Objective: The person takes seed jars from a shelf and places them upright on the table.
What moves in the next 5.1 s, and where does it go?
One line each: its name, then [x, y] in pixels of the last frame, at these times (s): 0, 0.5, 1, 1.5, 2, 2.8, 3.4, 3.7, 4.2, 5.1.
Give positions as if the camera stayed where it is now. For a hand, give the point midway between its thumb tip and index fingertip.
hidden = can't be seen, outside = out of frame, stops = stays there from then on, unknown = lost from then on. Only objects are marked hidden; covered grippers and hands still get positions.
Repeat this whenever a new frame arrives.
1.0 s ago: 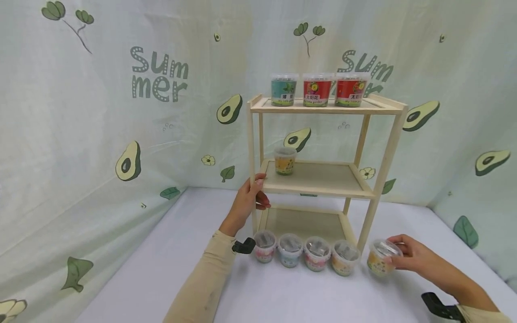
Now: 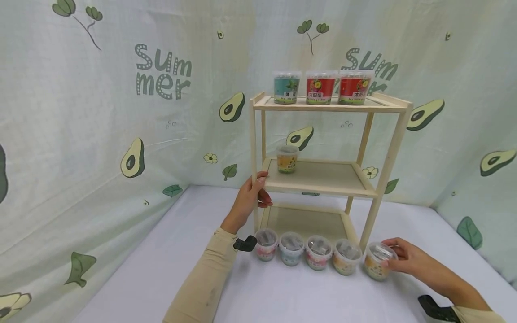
right hand: [388, 255] [384, 256] [382, 257] [382, 257] [382, 256] [381, 255] [382, 255] [381, 255] [380, 255] [393, 238]

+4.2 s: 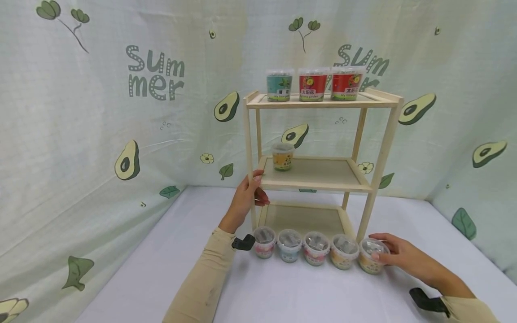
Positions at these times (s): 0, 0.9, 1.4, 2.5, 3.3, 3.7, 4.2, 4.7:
yellow-label seed jar: [373, 256] [364, 261] stops
right hand: [377, 249] [389, 232] [393, 227] [374, 217] [359, 206] [350, 190] [339, 169] [328, 159]

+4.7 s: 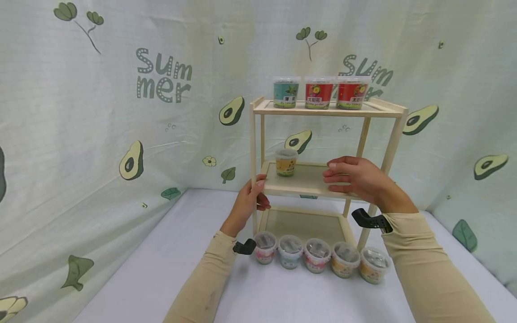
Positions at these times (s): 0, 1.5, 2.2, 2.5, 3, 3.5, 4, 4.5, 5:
right hand: [332, 166] [303, 160] [292, 158] [292, 157] [289, 154] [288, 156] [289, 156] stops

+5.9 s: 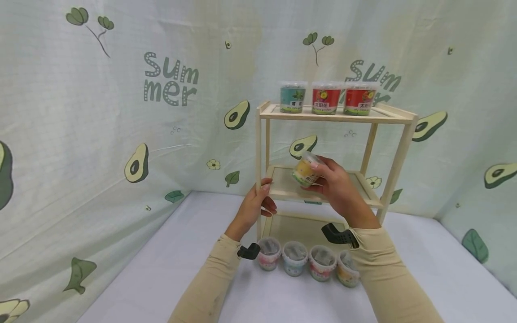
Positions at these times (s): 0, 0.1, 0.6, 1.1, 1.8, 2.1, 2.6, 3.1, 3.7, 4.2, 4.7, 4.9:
yellow-label seed jar: [307, 170] [308, 171] [315, 185] [310, 197] [298, 216] [292, 231] [286, 244] [283, 249] [278, 258] [272, 268] [271, 277] [270, 277]
right hand: [314, 161] [316, 163] [323, 177] [318, 192] [302, 209] [293, 224] [284, 232] [283, 238] [277, 249] [270, 260] [268, 273] [267, 274]

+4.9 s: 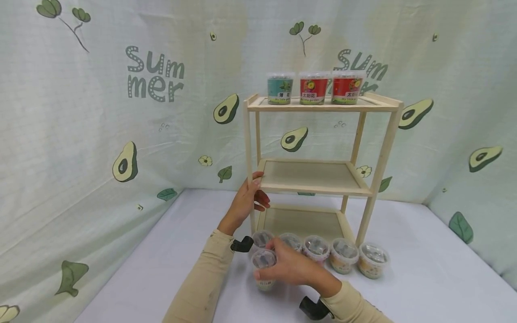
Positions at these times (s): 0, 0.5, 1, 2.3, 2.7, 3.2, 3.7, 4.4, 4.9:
right hand: [261, 267] [260, 267] [260, 270] [262, 271] [269, 261] [284, 239] [301, 223] [326, 208] [345, 199]

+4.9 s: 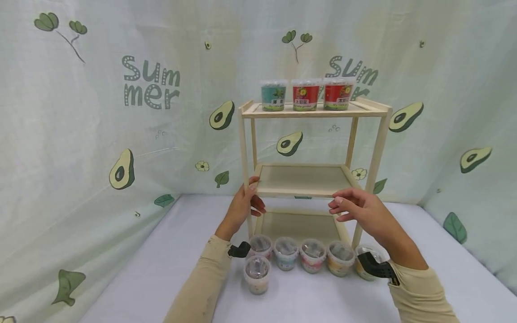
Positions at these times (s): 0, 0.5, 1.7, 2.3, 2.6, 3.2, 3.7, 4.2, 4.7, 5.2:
red-label seed jar: [338, 94] [338, 94] [338, 94] [338, 94] [338, 94] [338, 94] [338, 94] [339, 96] [343, 94] [355, 77]
right hand: [339, 202] [353, 192] [376, 154] [384, 120] [383, 90] [362, 72] [345, 78] [342, 80] [345, 78] [364, 59]

